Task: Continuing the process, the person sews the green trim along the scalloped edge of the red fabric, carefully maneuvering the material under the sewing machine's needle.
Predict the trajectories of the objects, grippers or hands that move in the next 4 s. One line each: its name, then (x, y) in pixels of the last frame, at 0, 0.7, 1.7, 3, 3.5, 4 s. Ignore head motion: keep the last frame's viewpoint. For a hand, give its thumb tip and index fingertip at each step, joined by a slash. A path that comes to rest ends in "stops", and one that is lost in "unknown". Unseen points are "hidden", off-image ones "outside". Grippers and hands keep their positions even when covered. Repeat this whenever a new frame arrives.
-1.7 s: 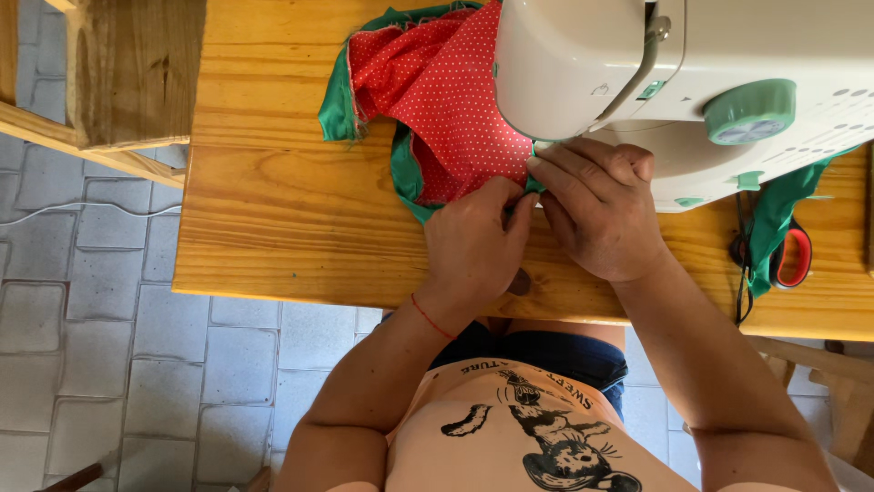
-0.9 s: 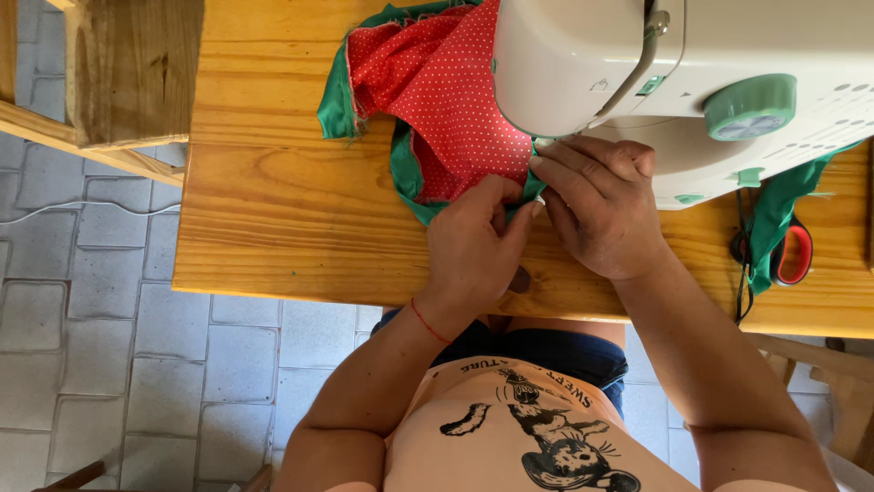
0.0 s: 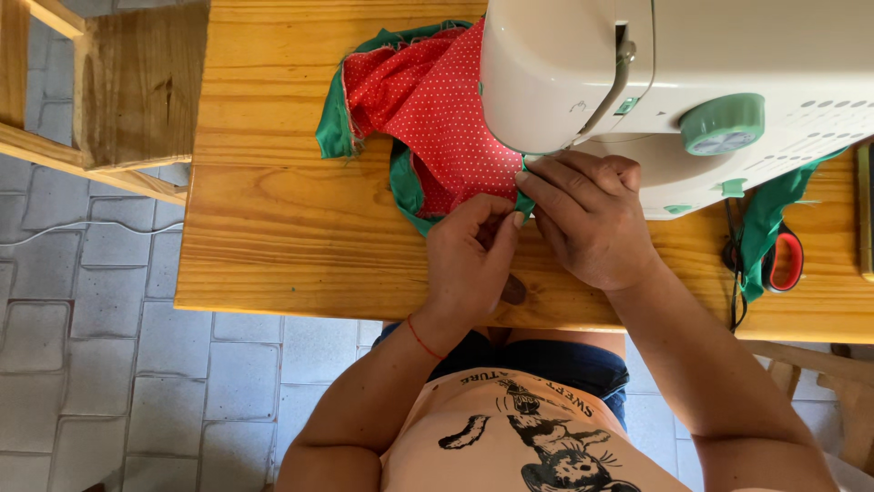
left hand: (514, 211)/(520, 216) (516, 208)/(521, 211) (518, 210)/(520, 204) (512, 210)/(499, 197) (511, 214)/(512, 202) (499, 203)/(508, 190)

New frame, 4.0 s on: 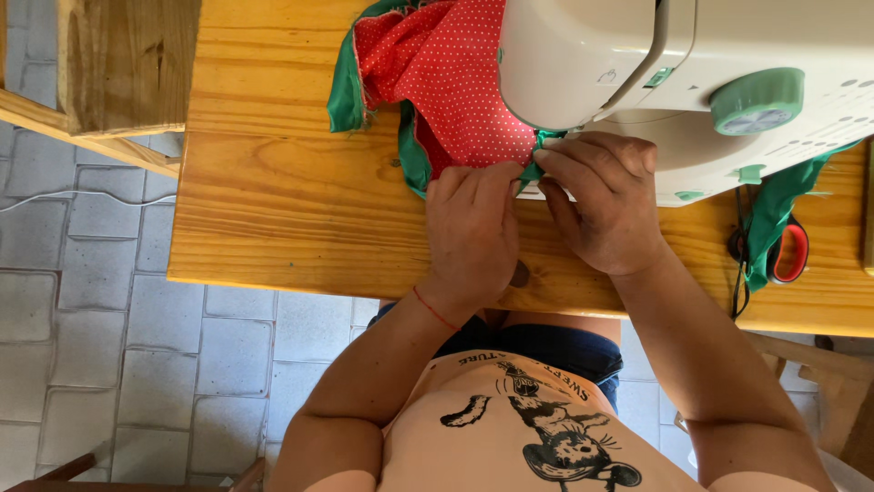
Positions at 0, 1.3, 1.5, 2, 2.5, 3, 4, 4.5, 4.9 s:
left hand: (510, 181)/(520, 168) (512, 142)/(508, 184) (510, 142)/(508, 187) (528, 166)/(524, 185) (529, 176)/(526, 183) (519, 171)/(513, 187) (547, 195)/(546, 133) (543, 213)/(537, 143) (542, 220)/(530, 148)
right hand: (541, 173)/(538, 153) (561, 147)/(556, 156) (561, 145)/(557, 151) (542, 167)/(540, 160) (538, 168)/(529, 161) (534, 170)/(528, 156) (536, 171)/(530, 161) (539, 174)/(531, 163) (535, 179)/(532, 159)

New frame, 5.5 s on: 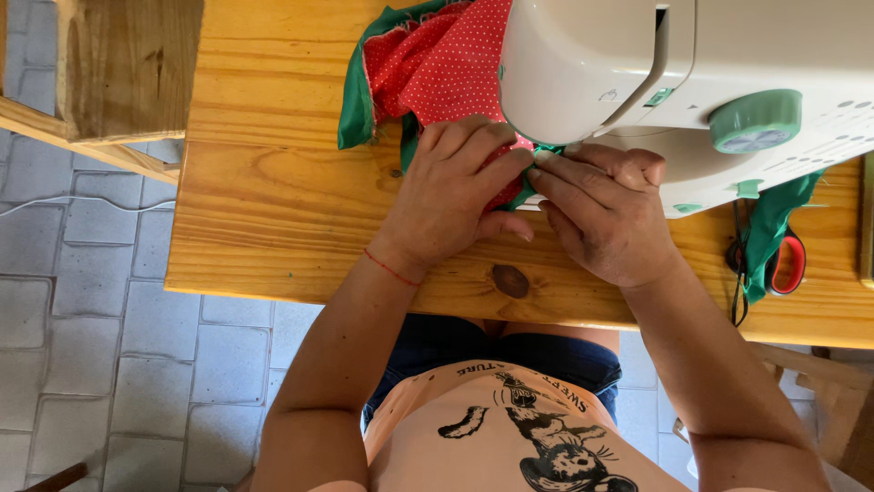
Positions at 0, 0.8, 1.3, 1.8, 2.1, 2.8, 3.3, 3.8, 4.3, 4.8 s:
left hand: (540, 240)/(528, 158) (538, 227)/(539, 151) (530, 244)/(530, 165) (533, 239)/(533, 160) (534, 237)/(532, 156) (541, 230)/(528, 155) (557, 232)/(522, 158) (555, 231)/(522, 152) (556, 227)/(521, 149) (514, 211)/(499, 202)
right hand: (540, 189)/(527, 171) (542, 195)/(527, 179) (544, 196)/(532, 179) (542, 194)/(528, 179) (544, 190)/(528, 174) (545, 191)/(532, 169) (549, 188)/(537, 166) (549, 189)/(543, 160) stops

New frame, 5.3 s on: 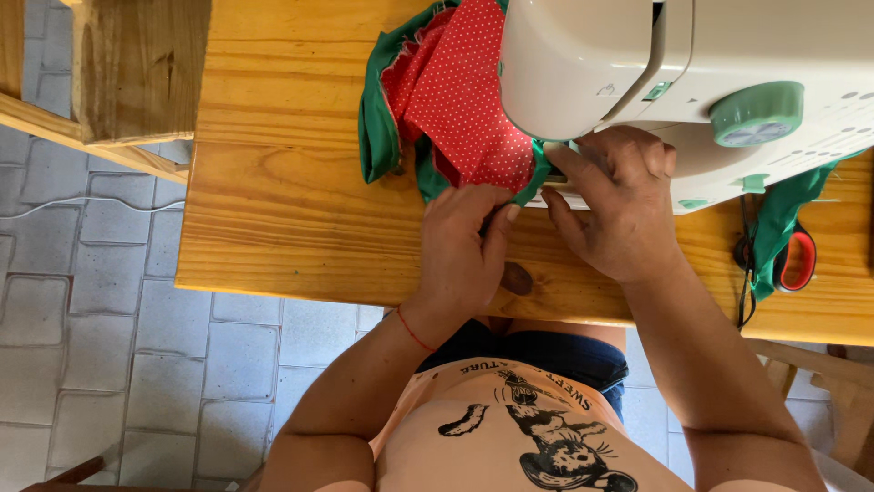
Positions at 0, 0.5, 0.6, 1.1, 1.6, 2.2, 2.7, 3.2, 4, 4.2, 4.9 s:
left hand: (514, 204)/(513, 203) (481, 177)/(494, 208) (480, 174)/(490, 212) (512, 188)/(498, 207) (520, 188)/(518, 176) (528, 168)/(525, 171) (524, 156)/(518, 175) (516, 150)/(512, 185) (507, 156)/(533, 157) (506, 158)/(520, 159) (509, 163)/(536, 161)
right hand: (547, 184)/(549, 154) (545, 175)/(535, 174) (541, 177)/(530, 175) (531, 169)/(524, 175) (559, 168)/(554, 170) (568, 157)/(568, 155) (556, 166)/(551, 173) (534, 173)/(533, 171) (537, 192)/(537, 194) (537, 192)/(538, 194) (544, 187)/(545, 195)

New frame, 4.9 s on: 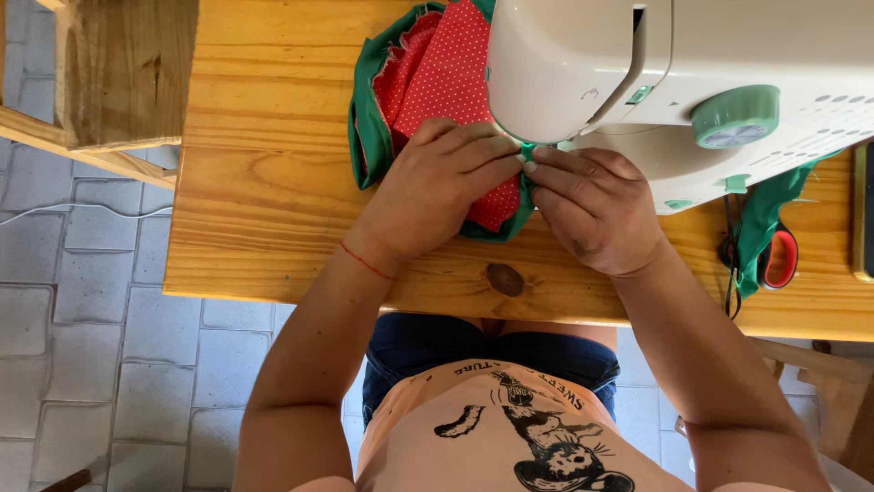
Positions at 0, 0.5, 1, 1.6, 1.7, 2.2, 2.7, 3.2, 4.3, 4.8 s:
red polka-dot fabric with green trim: (444, 108) (457, 126) (456, 126) (456, 129) (456, 128) (456, 127) (455, 126) (454, 125) (465, 128) (445, 140)
left hand: (497, 167)/(524, 165) (506, 15)/(511, 23) (520, 68)/(537, 75) (517, 61)/(504, 70) (520, 65)/(504, 73) (506, 63)/(509, 71) (513, 57)/(526, 61) (504, 59)/(523, 62) (471, 139)/(462, 142) (473, 216)/(488, 218)
right hand: (532, 191)/(533, 198) (539, 195)/(532, 196) (539, 194)/(536, 198) (542, 185)/(534, 193) (544, 181)/(534, 190) (542, 179)/(537, 188) (541, 185)/(536, 184) (542, 187)/(539, 183) (545, 185)/(539, 175) (541, 189)/(538, 176)

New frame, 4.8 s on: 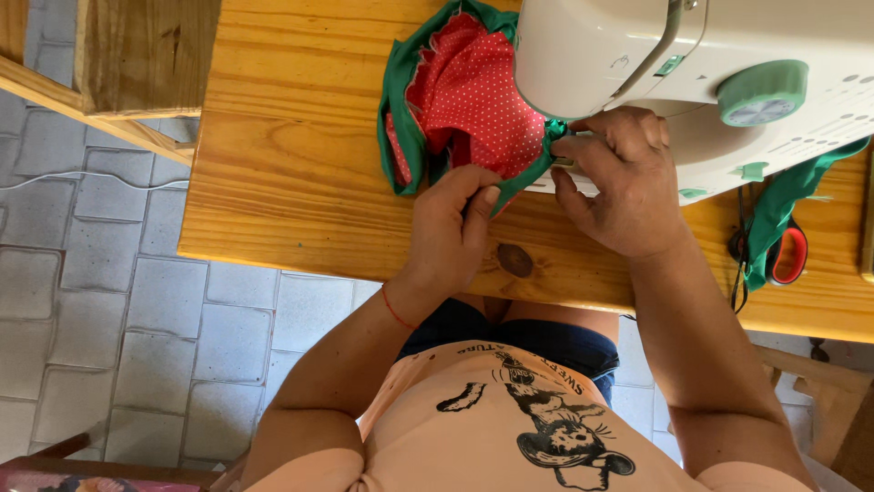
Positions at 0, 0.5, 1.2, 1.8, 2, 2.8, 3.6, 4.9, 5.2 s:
red polka-dot fabric with green trim: (467, 109) (464, 111) (465, 109) (469, 92) (470, 90) (481, 118) stops
left hand: (490, 186)/(504, 190) (505, 175)/(505, 200) (525, 191)/(519, 195) (516, 147)/(543, 147) (521, 150)/(542, 155) (531, 17)/(545, 22) (538, 42)/(554, 31) (530, 34)/(528, 36) (527, 34)/(524, 36)
right hand: (559, 165)/(557, 151) (546, 160)/(539, 166) (539, 163)/(532, 168) (553, 181)/(546, 186) (549, 186)/(548, 188) (553, 184)/(554, 187) (567, 183)/(556, 190) (568, 168)/(560, 172) (567, 169)/(558, 174)

